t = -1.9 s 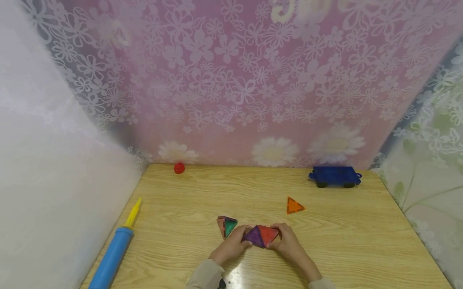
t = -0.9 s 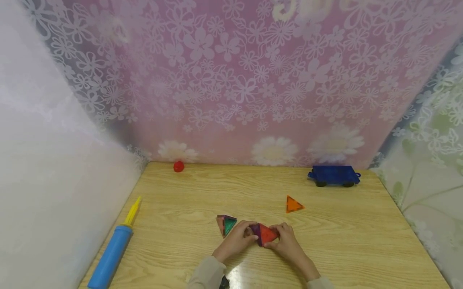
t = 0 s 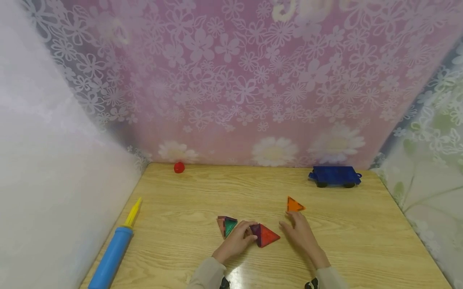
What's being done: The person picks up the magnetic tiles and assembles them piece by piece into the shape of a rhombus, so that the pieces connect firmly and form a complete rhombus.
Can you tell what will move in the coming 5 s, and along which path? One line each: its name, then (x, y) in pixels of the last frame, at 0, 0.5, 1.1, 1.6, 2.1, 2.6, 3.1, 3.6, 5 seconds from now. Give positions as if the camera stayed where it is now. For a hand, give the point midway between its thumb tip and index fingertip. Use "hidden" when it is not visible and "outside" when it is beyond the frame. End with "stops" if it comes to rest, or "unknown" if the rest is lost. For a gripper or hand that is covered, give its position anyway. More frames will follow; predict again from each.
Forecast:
orange triangular magnetic tile: (294, 206) (294, 205) (291, 211) (288, 216) (289, 217) (288, 217) (288, 220) (283, 223) (275, 227)
right hand: (287, 216) (290, 215) (288, 220) (289, 226) (294, 217) (295, 217) (297, 220) (290, 221) (281, 220)

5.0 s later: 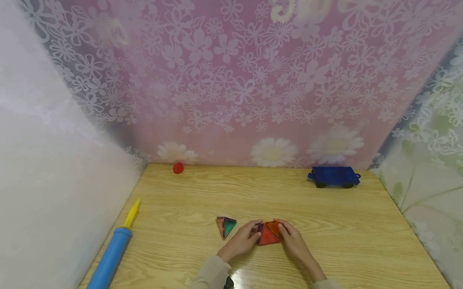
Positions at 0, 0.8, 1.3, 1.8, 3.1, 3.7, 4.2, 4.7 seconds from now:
orange triangular magnetic tile: (274, 228) (272, 228) (270, 230) (269, 229) (266, 238) (267, 237) stops
green and brown magnetic tile pyramid: (226, 226) (226, 226) (226, 226) (226, 226) (226, 226) (232, 226) (242, 229) (250, 232)
left hand: (267, 225) (269, 227) (270, 227) (268, 228) (228, 212) (236, 223) (245, 225) (252, 226)
right hand: (280, 221) (274, 224) (273, 227) stops

